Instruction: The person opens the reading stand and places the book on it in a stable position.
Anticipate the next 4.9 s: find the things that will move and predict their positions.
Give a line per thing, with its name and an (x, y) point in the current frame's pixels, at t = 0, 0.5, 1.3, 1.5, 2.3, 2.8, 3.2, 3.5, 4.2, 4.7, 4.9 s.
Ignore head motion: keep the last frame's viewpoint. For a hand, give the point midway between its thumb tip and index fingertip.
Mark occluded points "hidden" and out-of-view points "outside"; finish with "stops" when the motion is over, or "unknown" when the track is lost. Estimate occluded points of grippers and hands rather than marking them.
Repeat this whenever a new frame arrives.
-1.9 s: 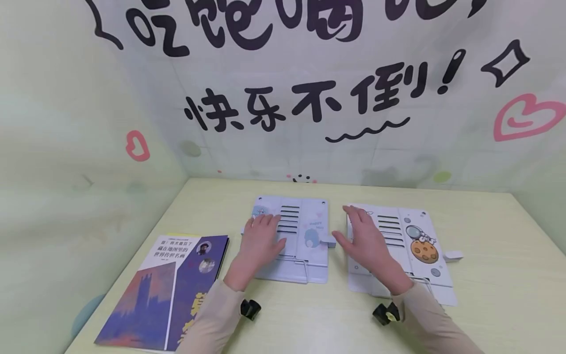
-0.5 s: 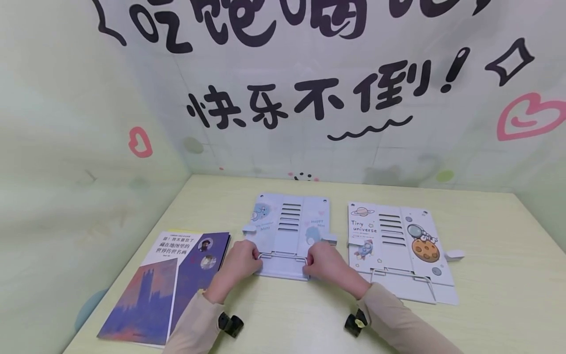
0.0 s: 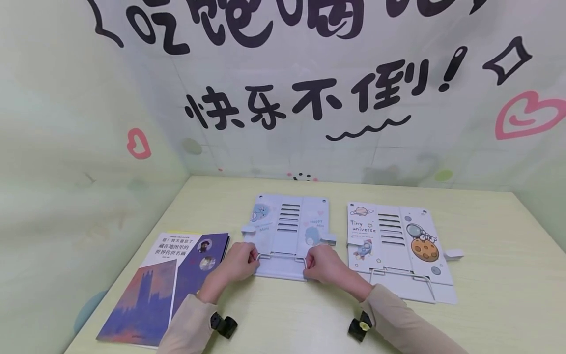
left hand: (248, 261) (249, 261) (247, 266) (246, 268) (241, 263) (238, 222) (243, 212) (244, 211) (245, 211) (244, 208) (242, 206)
right hand: (299, 271) (298, 270) (300, 272) (301, 272) (301, 270) (309, 227) (316, 216) (319, 214) (320, 214) (320, 211) (320, 208)

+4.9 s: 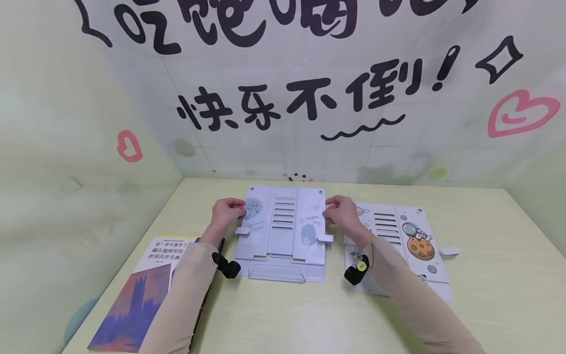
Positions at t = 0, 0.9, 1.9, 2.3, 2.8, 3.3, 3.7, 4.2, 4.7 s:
light blue folding reading stand: (283, 231) (281, 228) (277, 235) (279, 238) (276, 243) (271, 246) (265, 245) stops
left hand: (237, 208) (230, 206) (221, 213) (228, 207) (234, 198) (241, 192) (243, 189) (246, 190) (241, 247)
right hand: (316, 208) (318, 206) (318, 220) (317, 239) (295, 261) (275, 266) (261, 267) (252, 267) (253, 266)

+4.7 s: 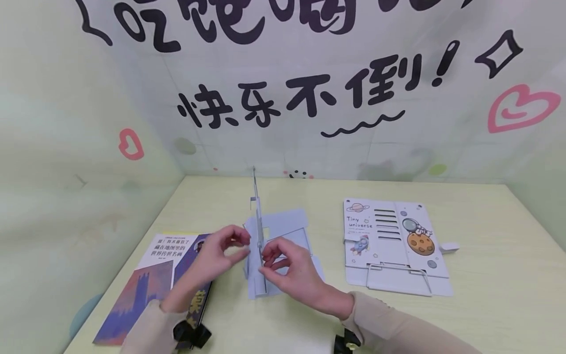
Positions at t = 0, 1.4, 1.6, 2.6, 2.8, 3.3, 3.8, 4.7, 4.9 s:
light blue folding reading stand: (263, 239) (264, 240) (264, 241) (269, 239) (271, 239) (279, 234) (285, 234) stops
left hand: (242, 244) (256, 269) (256, 269) (260, 268) (262, 267) (271, 268) (278, 270) stops
right hand: (254, 262) (280, 256) (280, 256) (291, 245) (293, 244) (294, 243) (293, 240) stops

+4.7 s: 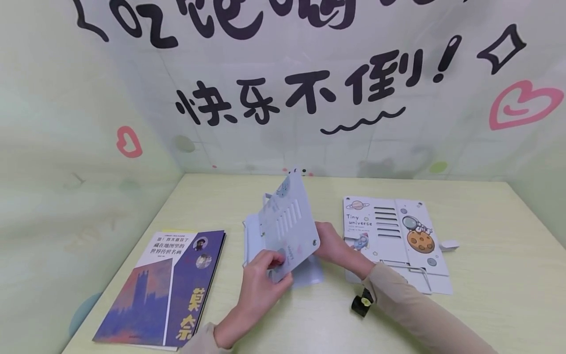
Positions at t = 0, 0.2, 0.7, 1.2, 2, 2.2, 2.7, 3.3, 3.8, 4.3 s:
light blue folding reading stand: (284, 232) (284, 232) (282, 234) (284, 232) (284, 233) (284, 233) (280, 231) (278, 226) (277, 222) (276, 221)
left hand: (278, 268) (279, 265) (264, 194) (271, 183) (273, 185) (273, 185) (255, 186) (238, 190) (230, 197) (227, 201)
right hand: (292, 237) (293, 235) (291, 262) (285, 268) (286, 267) (286, 267) (301, 256) (309, 236) (312, 220) (313, 213)

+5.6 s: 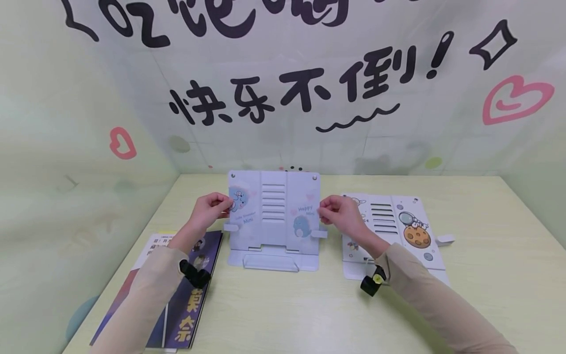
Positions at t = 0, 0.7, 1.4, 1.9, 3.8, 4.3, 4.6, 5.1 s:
purple Monet art book: (176, 292) (176, 292) (176, 292) (158, 289) (157, 288) (150, 275) (158, 256) (200, 217)
left hand: (224, 201) (175, 223) (132, 259) (131, 268) (124, 271) unknown
right hand: (310, 209) (280, 226) (216, 276) (206, 273) (197, 272) (195, 258) (204, 236) (242, 200)

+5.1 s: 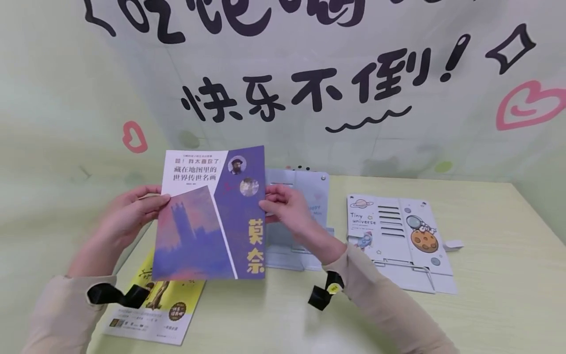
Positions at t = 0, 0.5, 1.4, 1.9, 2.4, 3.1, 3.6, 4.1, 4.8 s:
purple Monet art book: (212, 212) (254, 186) (284, 167) (283, 182) (281, 196) (279, 210) stops
left hand: (162, 195) (201, 171) (235, 157) (238, 169) (236, 180) (234, 194) (239, 194) (278, 200) (337, 226)
right hand: (252, 198) (292, 174) (319, 160) (316, 173) (314, 185) (314, 195) (333, 193) (361, 206) (394, 230)

